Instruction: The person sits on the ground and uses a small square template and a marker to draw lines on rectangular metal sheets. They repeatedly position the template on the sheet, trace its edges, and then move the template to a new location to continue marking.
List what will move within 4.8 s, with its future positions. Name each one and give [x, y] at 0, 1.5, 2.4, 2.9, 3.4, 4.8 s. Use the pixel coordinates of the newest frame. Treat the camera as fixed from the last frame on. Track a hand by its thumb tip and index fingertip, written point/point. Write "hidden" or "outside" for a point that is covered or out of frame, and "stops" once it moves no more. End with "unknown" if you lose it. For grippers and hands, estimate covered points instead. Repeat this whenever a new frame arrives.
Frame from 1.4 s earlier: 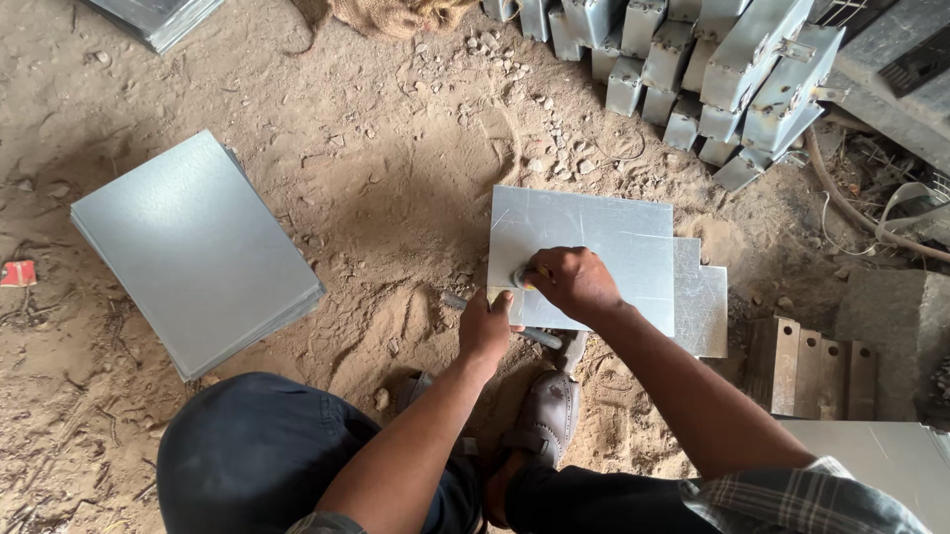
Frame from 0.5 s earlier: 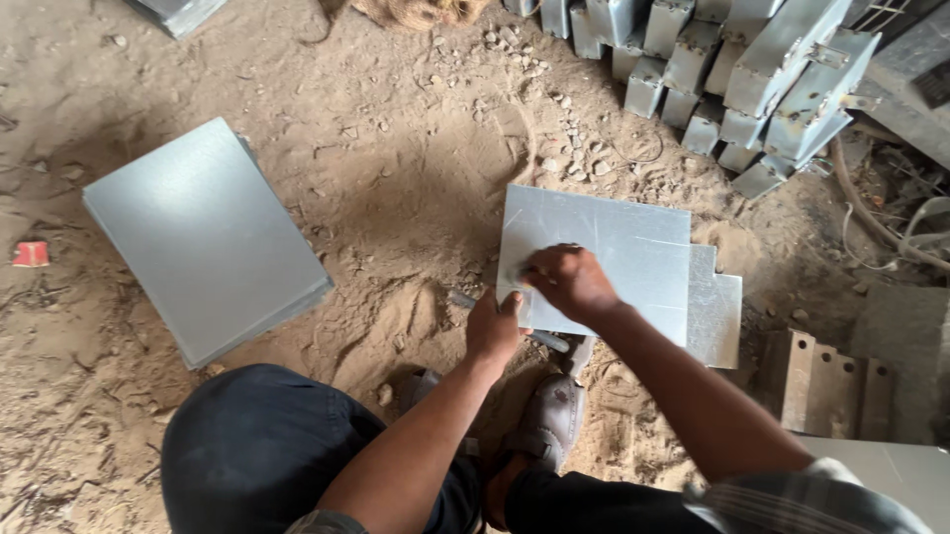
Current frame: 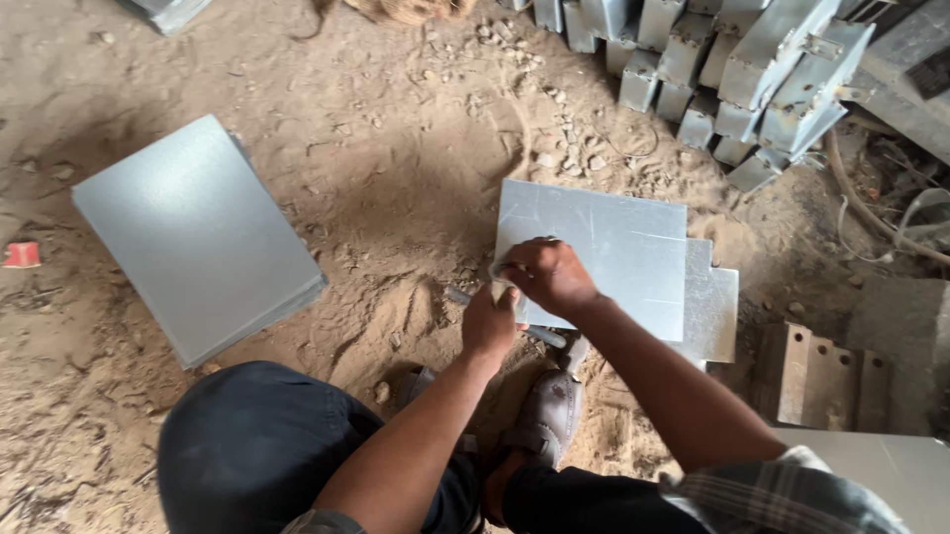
small square metal template: [511, 301] [511, 303] [514, 303] [511, 299] [511, 296] [497, 260]
round yellow and black marking tool: [506, 270] [498, 271] [499, 273] [511, 277] [531, 276] hidden
left hand: [513, 285]/[516, 292] [509, 287]/[516, 288] [511, 288]/[514, 284] [516, 286]/[523, 282] [514, 283]/[514, 285] [522, 270]/[519, 250]
right hand: [502, 268]/[499, 267] [493, 275]/[490, 271] [492, 277]/[488, 274] [502, 276]/[499, 274] [524, 271]/[523, 270] [749, 281]/[757, 278]

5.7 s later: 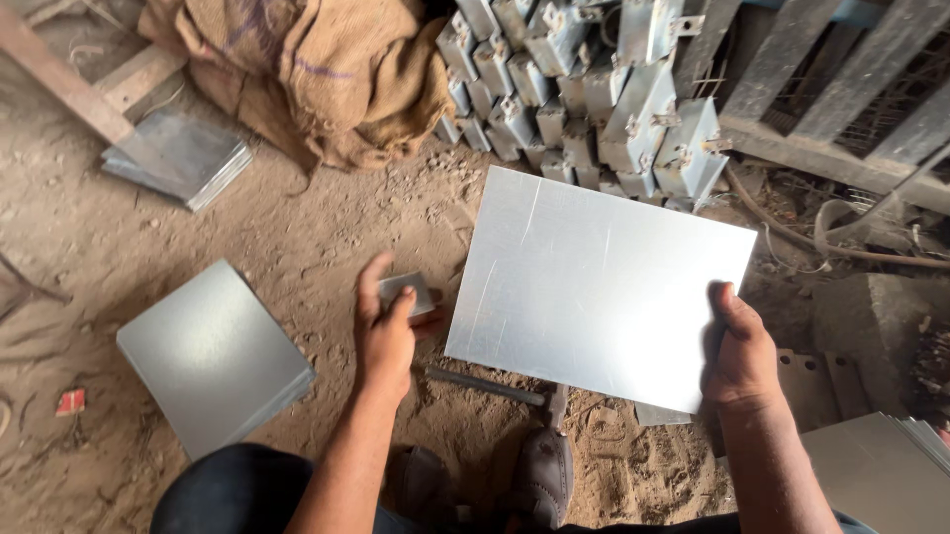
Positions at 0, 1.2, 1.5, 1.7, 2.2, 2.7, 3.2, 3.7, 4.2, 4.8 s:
scribed rectangular metal sheet: [597, 286] [565, 317] [572, 317] [564, 317] [563, 323] [578, 311] [572, 315] [640, 297] [829, 475] [811, 471]
small square metal template: [405, 294] hidden hidden hidden hidden hidden hidden [439, 301] [460, 304] [451, 305]
left hand: [401, 292]/[389, 261] [440, 316]/[461, 307] [408, 310]/[479, 293] [415, 304]/[471, 292] [422, 304]/[467, 292] [447, 327]/[471, 296] [448, 337]/[467, 292] [448, 289]/[444, 284] [470, 302]/[466, 290] [459, 303]/[459, 287]
right hand: [727, 286]/[694, 273] [699, 297]/[684, 334] [698, 290]/[691, 337] [679, 291]/[663, 305] [664, 304]/[667, 312] [717, 311]/[678, 285] [709, 308]/[675, 289] [742, 303]/[754, 332] [867, 478]/[885, 483] [870, 499]/[883, 487]

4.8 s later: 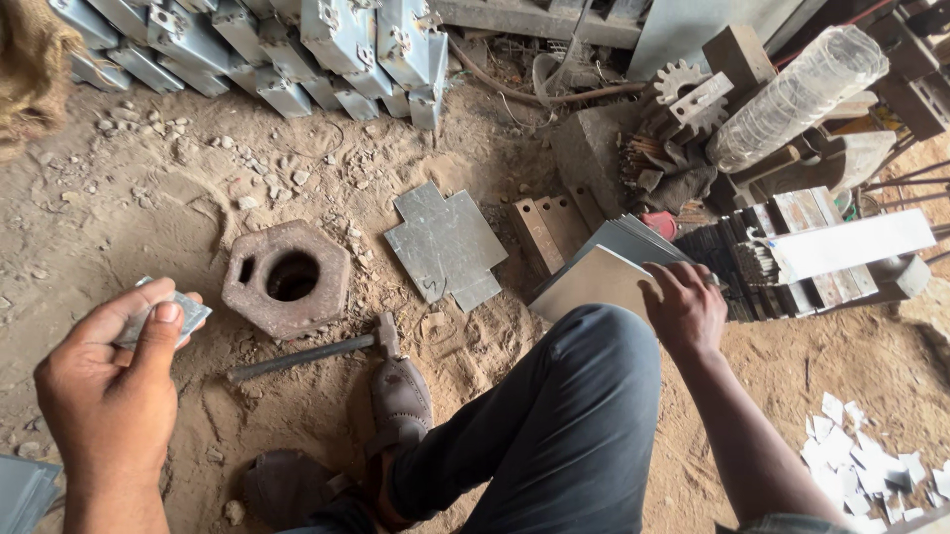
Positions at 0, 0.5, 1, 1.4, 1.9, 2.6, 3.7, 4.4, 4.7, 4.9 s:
scribed rectangular metal sheet: [598, 283] [612, 259] stops
plain rectangular metal sheet: [21, 495] [21, 495] [21, 495] [21, 495] [21, 495] [21, 495] [21, 495] [21, 495] outside outside
small square metal template: [163, 314] [224, 296] [353, 332] [269, 318] outside hidden hidden hidden hidden hidden
left hand: [172, 307]/[165, 285] [219, 306]/[208, 255] [336, 328]/[323, 290] [278, 312]/[269, 298] outside [165, 378]/[129, 358] [203, 405]/[172, 377] outside outside outside
right hand: [639, 281]/[644, 268] [426, 319]/[416, 291] [374, 324]/[349, 312] [374, 322]/[357, 319] [342, 392]/[333, 384] [146, 418]/[122, 414] [92, 480]/[111, 467] [102, 531]/[59, 470] [101, 531]/[65, 478] [89, 521]/[74, 475]

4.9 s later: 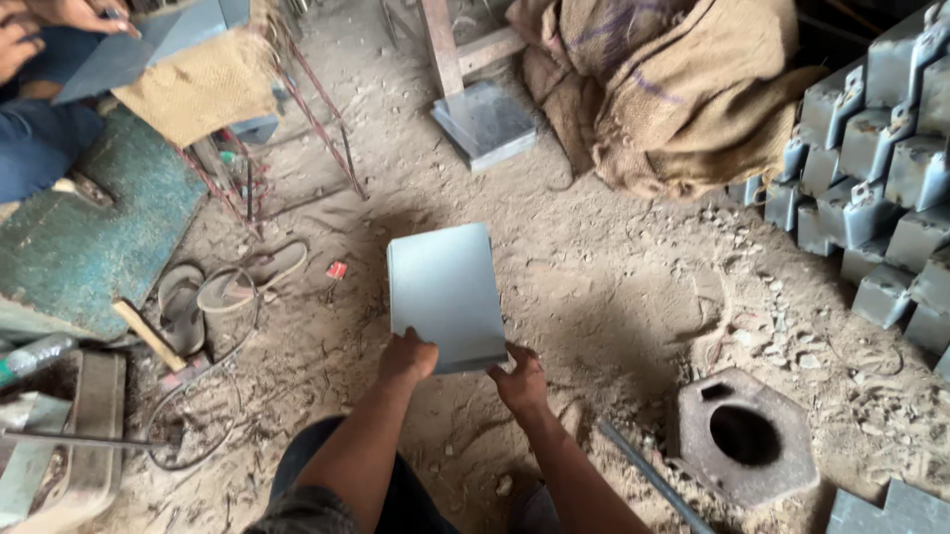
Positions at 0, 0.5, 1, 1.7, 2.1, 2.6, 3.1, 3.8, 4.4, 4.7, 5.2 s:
plain rectangular metal sheet: [447, 295] [462, 294] [606, 315] [779, 424] [798, 425] [792, 413] [802, 405] stops
left hand: [426, 341]/[409, 332] [457, 350]/[429, 326] [572, 354]/[565, 359] [695, 432]/[680, 404] [698, 422]/[670, 407] [675, 427]/[675, 401] [679, 426]/[686, 397] [675, 424]/[686, 396] [671, 434]/[659, 437] [671, 436]/[664, 439] [671, 429]/[667, 428]
right hand: [488, 365]/[506, 340] [515, 348]/[534, 339] [640, 352]/[642, 352] [797, 510]/[795, 523] [921, 495]/[921, 493] [818, 484]/[827, 483] outside/[712, 511] outside/[696, 500] outside/[706, 515] outside/[721, 515] outside/[723, 498]

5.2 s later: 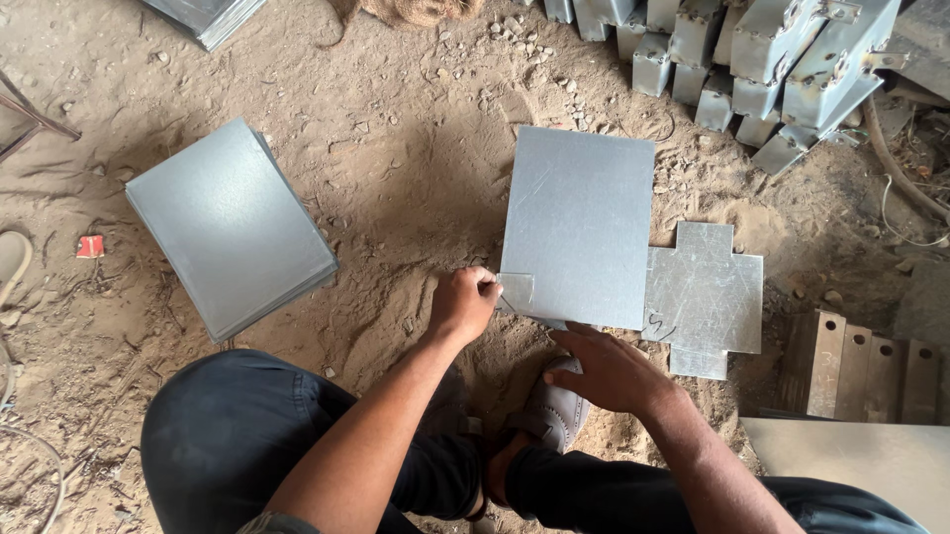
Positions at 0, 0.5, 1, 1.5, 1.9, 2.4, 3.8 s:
left hand: [496, 289]/[494, 289] [501, 290]/[499, 293] [500, 289]/[499, 290] [473, 315]/[474, 309] [496, 317]/[484, 320] [490, 318]/[486, 325] [470, 293]/[468, 304]
right hand: [547, 377]/[554, 331] [538, 388]/[532, 344] [534, 395]/[526, 353] [534, 396]/[527, 350] stops

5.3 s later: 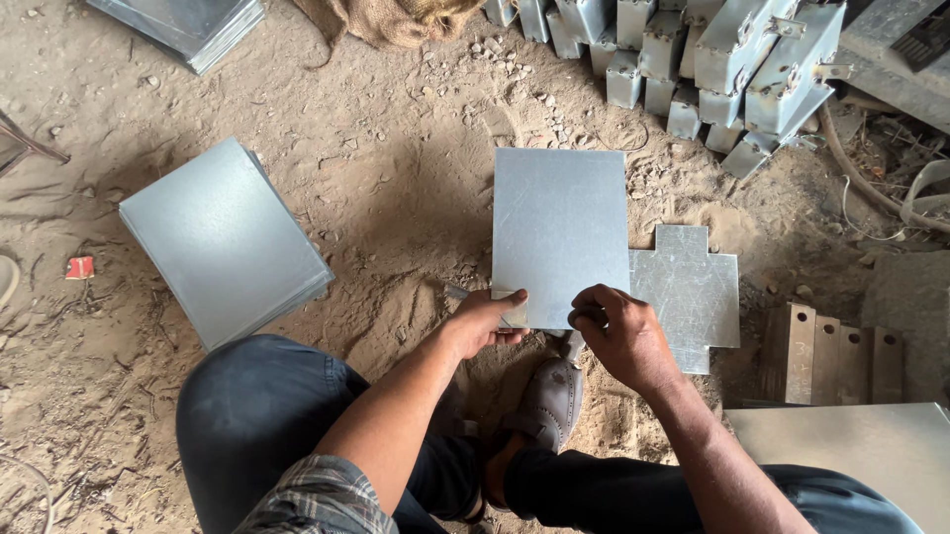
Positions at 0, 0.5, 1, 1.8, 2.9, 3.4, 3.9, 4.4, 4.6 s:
round yellow and black marking tool: [588, 316] [576, 311] [566, 313] [569, 313] [553, 306] [549, 343] [553, 296] [554, 290] [554, 306]
right hand: [579, 318]/[579, 305] [572, 312]/[576, 303] [565, 317]/[569, 303] [563, 319]/[567, 295] [547, 309]/[549, 286] [544, 336]/[540, 321] [551, 291]/[555, 282] [550, 292]/[555, 279] [546, 304]/[552, 290]

